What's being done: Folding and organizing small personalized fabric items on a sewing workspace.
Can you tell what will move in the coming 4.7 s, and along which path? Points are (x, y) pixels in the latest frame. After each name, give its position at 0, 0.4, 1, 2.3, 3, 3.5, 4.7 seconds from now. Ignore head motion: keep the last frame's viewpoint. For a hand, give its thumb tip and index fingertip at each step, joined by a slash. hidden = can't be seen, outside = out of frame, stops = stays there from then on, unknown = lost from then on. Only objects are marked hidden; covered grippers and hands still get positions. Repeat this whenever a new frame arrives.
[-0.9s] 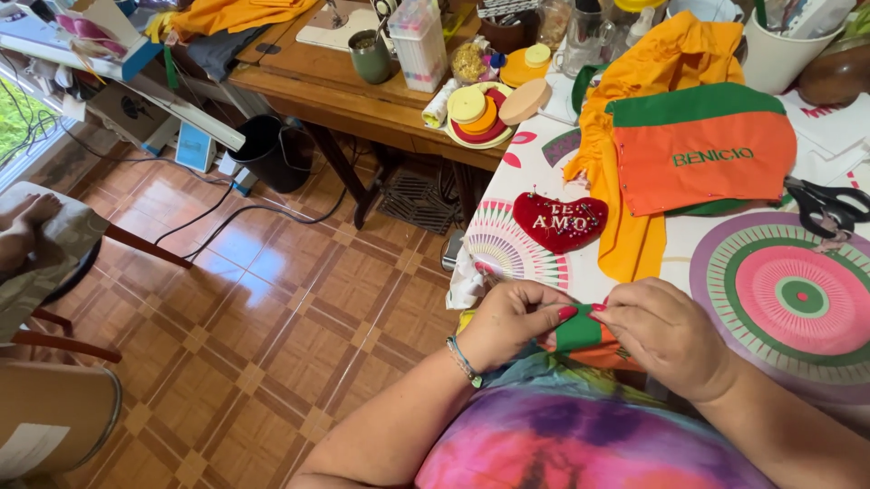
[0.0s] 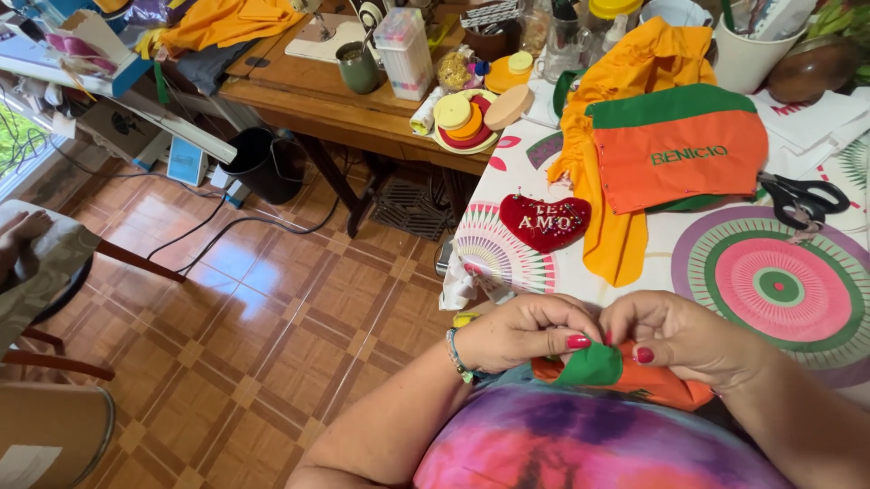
orange and green fabric pouch embroidered AMY: (614, 372) (617, 374) (630, 360) (711, 134) (670, 144) (670, 137) hidden
orange and green fabric pouch embroidered BENICIO: (677, 148) (677, 148) (677, 148) hidden hidden hidden (767, 175)
left hand: (582, 341)/(599, 348) (589, 342)/(605, 350) (596, 319)/(595, 339) (631, 87)/(631, 79) (647, 209)/(640, 180) (636, 193)/(656, 171) (692, 70)/(679, 73)
right hand: (635, 355)/(616, 343) (634, 362)/(621, 344) (626, 340)/(625, 334) (833, 55)/(852, 18) (769, 135)/(771, 130) (752, 136)/(763, 116) outside

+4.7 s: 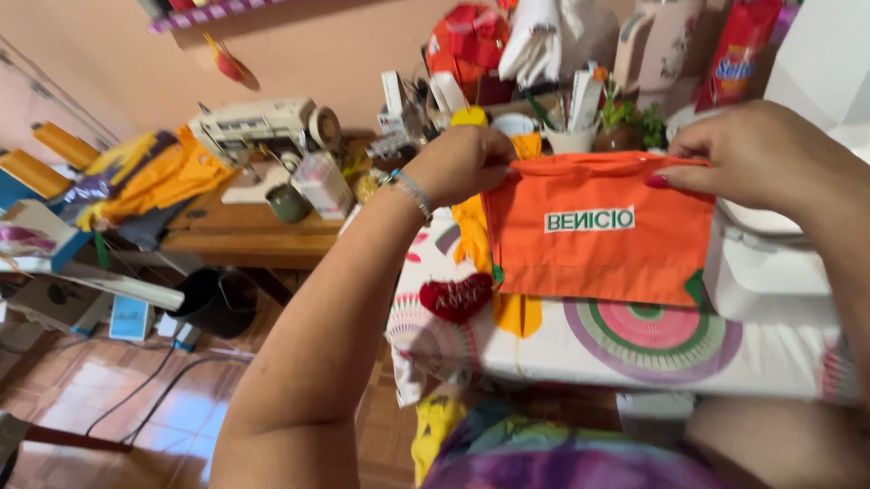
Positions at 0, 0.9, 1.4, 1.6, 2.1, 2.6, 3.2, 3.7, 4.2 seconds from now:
left hand: (511, 173)/(504, 176) (579, 393)/(601, 355) (600, 383)/(627, 346) (592, 387)/(626, 356) (636, 375)/(633, 351) (629, 378)/(642, 351) (605, 387)/(636, 367) (595, 395)/(635, 371) (599, 410)/(634, 370)
right hand: (660, 178)/(698, 178) (696, 409)/(688, 364) (699, 388)/(682, 353) (709, 385)/(684, 362) (708, 383)/(687, 361) (707, 382)/(687, 360) (708, 385)/(688, 367) (680, 344)/(657, 323) (622, 314)/(643, 270)

